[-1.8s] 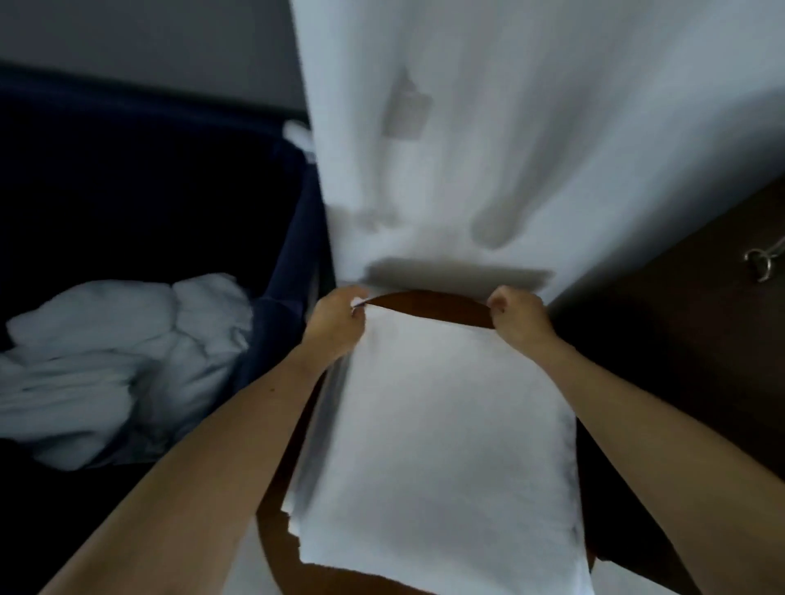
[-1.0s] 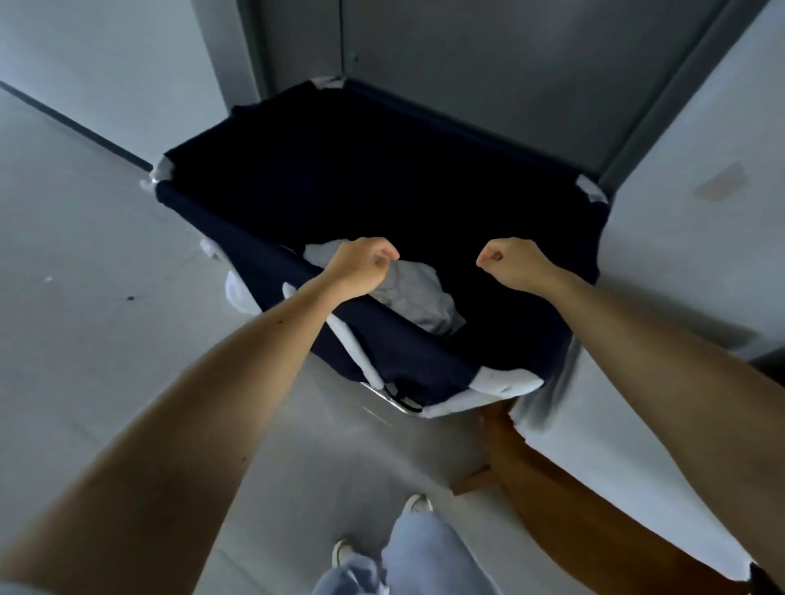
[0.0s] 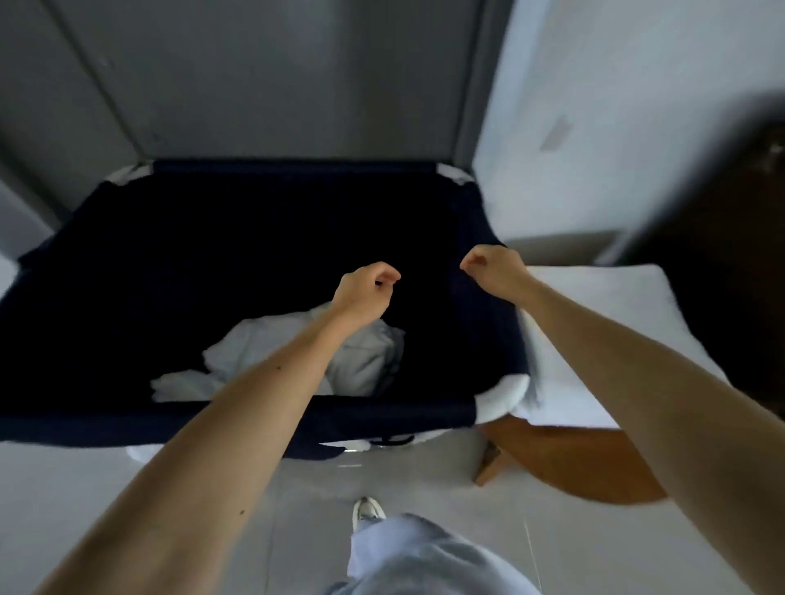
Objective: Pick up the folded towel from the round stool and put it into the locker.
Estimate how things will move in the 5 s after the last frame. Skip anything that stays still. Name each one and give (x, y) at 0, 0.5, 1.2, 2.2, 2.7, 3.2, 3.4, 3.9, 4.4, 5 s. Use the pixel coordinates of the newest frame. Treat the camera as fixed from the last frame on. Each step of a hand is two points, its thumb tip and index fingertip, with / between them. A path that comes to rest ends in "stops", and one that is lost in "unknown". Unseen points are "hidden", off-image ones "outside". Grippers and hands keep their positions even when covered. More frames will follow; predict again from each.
stack of folded white towels: (619, 337) (619, 337) (619, 337) (619, 337) (619, 337) (612, 363) (612, 361) (617, 360) (679, 381) outside
left hand: (385, 278)/(402, 274) (565, 379)/(579, 372) (582, 440)/(572, 408) (552, 394)/(530, 381) (580, 363)/(538, 335) (558, 347)/(504, 333) (558, 341)/(505, 333) (569, 337)/(532, 343) (642, 362)/(585, 360) outside
right hand: (469, 261)/(463, 268) (689, 402)/(672, 395) (648, 454)/(631, 394) (585, 436)/(574, 392) (620, 368)/(638, 333) (654, 344)/(667, 343) (654, 342)/(657, 351) (658, 336)/(661, 347) (709, 356)/(734, 355) outside

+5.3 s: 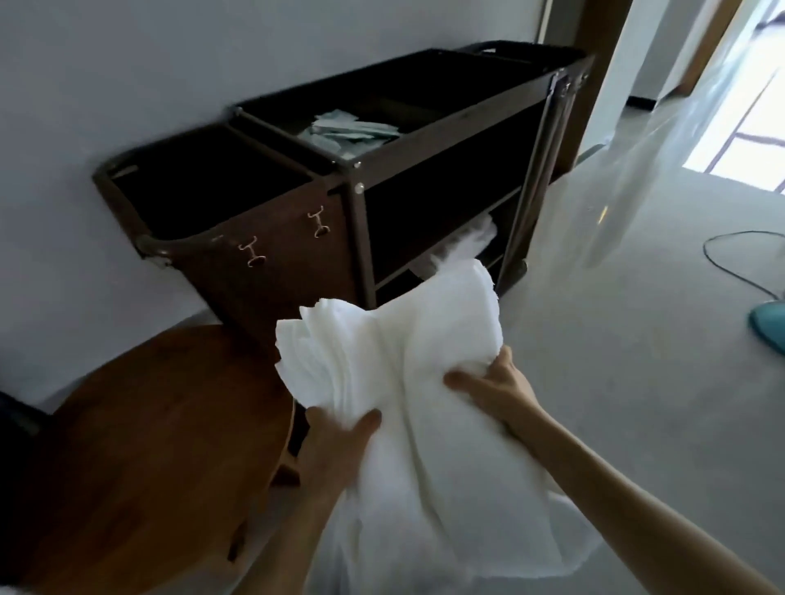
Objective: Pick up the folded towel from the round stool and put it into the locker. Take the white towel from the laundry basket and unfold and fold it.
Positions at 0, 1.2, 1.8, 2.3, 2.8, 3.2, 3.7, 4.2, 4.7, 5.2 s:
stack of folded white towels: (417, 423) (457, 265) (427, 271) (405, 276) (399, 277) (392, 277) (377, 272) (366, 266) (382, 240) (382, 240)
left hand: (376, 407)/(327, 407) (444, 200)/(409, 217) unknown
right hand: (447, 370)/(483, 363) (481, 184)/(484, 194) unknown

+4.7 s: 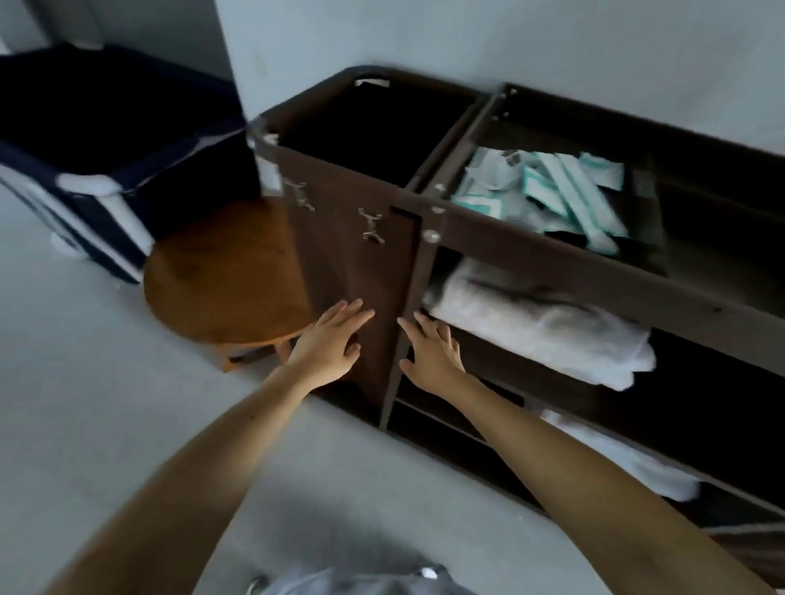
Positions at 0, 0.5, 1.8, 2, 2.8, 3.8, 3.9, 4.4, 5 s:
loose white towel: hidden hidden (134, 205) (134, 205) (134, 205) (124, 199) (118, 193) (76, 144) (29, 80)
left hand: (358, 339)/(370, 303) (41, 344)/(33, 299) outside outside (67, 158)/(77, 150) (90, 196)/(92, 206) (90, 185)/(93, 196) (69, 112)/(70, 118) outside
right hand: (402, 360)/(400, 315) (108, 355)/(108, 314) outside/(12, 146) (23, 146)/(45, 149) (105, 172)/(123, 172) (108, 204)/(120, 205) (107, 199)/(119, 198) (86, 135)/(92, 139) (22, 6)/(29, 17)

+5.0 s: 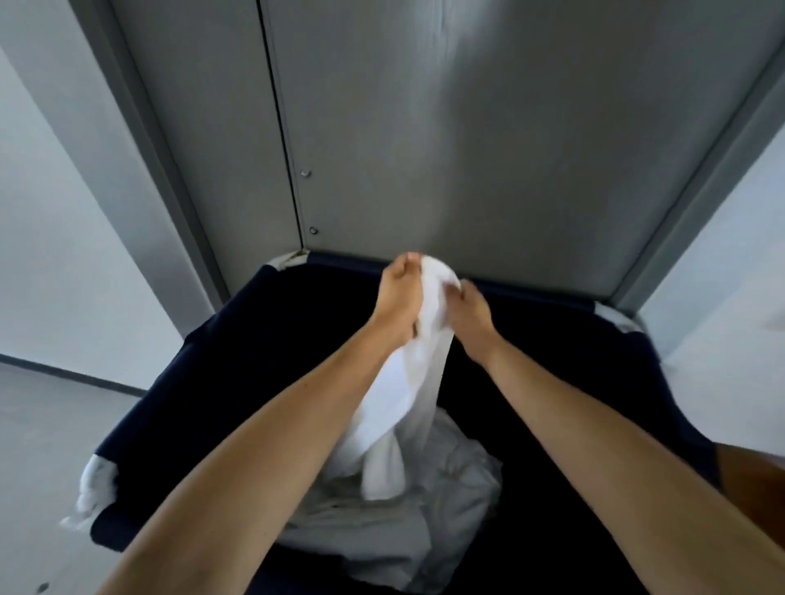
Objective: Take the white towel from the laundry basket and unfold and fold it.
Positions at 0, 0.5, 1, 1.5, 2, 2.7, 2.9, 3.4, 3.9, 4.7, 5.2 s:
loose white towel: (399, 380) (507, 387) (476, 358) (459, 351) (449, 398) (451, 384) (451, 385) (423, 326) (429, 375) (440, 370) (440, 421)
left hand: (414, 263)/(430, 275) (559, 256)/(532, 236) (521, 120)/(531, 136) (375, 139)/(385, 163) (503, 256)/(476, 280) (470, 304)/(468, 282) (450, 265)/(467, 257) (387, 169)/(391, 175) (439, 255)/(451, 255) (461, 257)/(457, 273) (378, 301)/(380, 285)
right hand: (446, 283)/(439, 293) (548, 199)/(561, 221) (528, 260)/(504, 281) (514, 328)/(518, 340) (485, 229)/(504, 256) (475, 269)/(461, 262) (479, 279)/(484, 270) (551, 263)/(538, 278) (449, 261)/(459, 272) (455, 258)/(475, 264) (547, 283)/(544, 306)

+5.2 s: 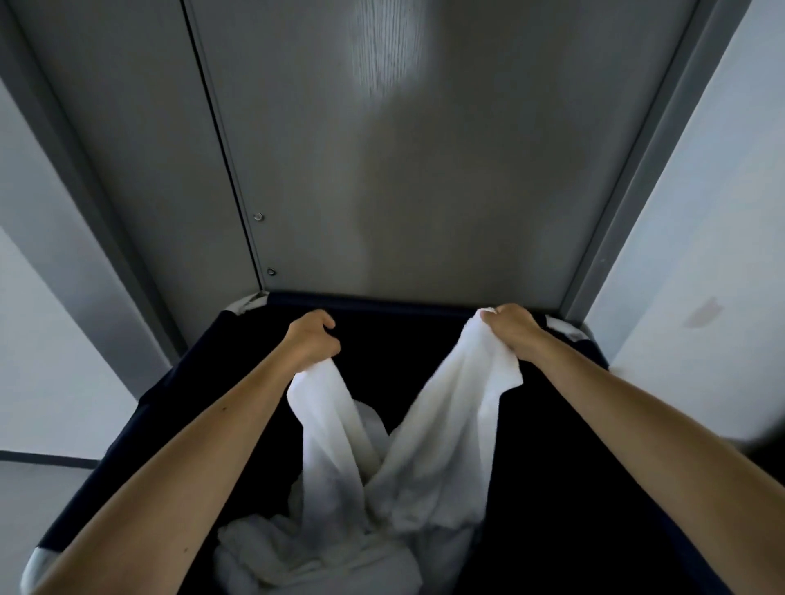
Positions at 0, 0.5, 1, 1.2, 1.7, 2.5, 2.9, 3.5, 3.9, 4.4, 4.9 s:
loose white towel: (405, 454) (403, 454) (413, 447) (417, 456) (404, 471) (416, 486) (415, 483) (396, 374) (411, 323) (380, 361) (369, 398)
left hand: (332, 345)/(333, 330) (377, 344)/(381, 360) (402, 362)/(398, 359) (431, 397)/(412, 368) (409, 371)/(404, 372) (405, 400)/(414, 406) (399, 404)/(403, 399) (395, 213)/(414, 210) (394, 118)/(418, 121) (290, 156)/(310, 148) (336, 250)/(319, 252)
right hand: (483, 311)/(483, 332) (432, 347)/(430, 352) (422, 359)/(415, 361) (429, 362)/(419, 368) (413, 385)/(411, 384) (421, 400)/(425, 396) (424, 399)/(425, 395) (414, 262)/(413, 261) (423, 192)/(435, 219) (410, 282)/(410, 303) (433, 294)/(449, 309)

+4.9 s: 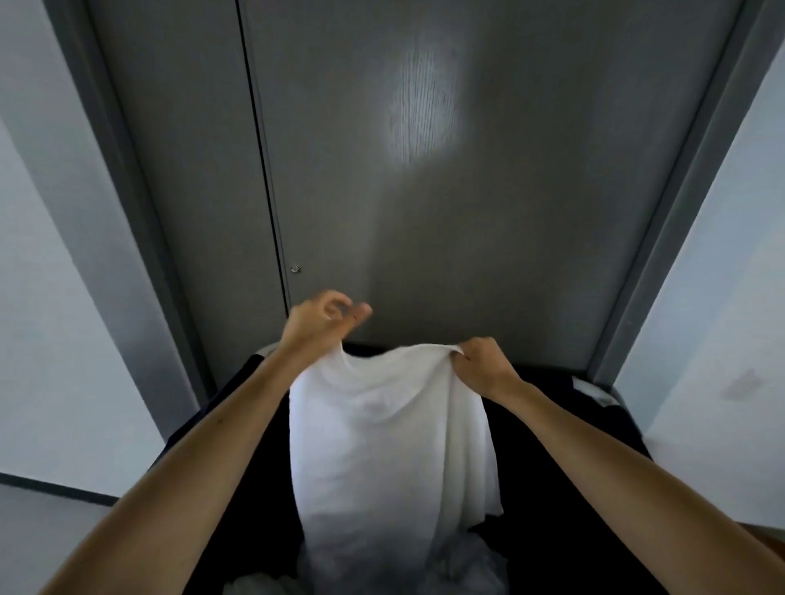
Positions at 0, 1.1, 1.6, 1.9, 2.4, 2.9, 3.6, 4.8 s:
loose white towel: (390, 454) (409, 458) (412, 466) (408, 443) (385, 461) (404, 507) (403, 508) (413, 514)
left hand: (368, 309)/(352, 309) (420, 386)/(399, 326) (410, 350)/(412, 344) (362, 321)/(370, 315) (356, 364)/(336, 355) (402, 369)/(396, 387) (385, 402)/(390, 400) (407, 421)/(419, 405)
right hand: (457, 353)/(472, 369) (426, 371)/(434, 372) (432, 384)/(441, 385) (444, 398)/(445, 389) (480, 418)/(489, 437) (404, 402)/(403, 414) (421, 410)/(422, 428) (435, 446)/(424, 426)

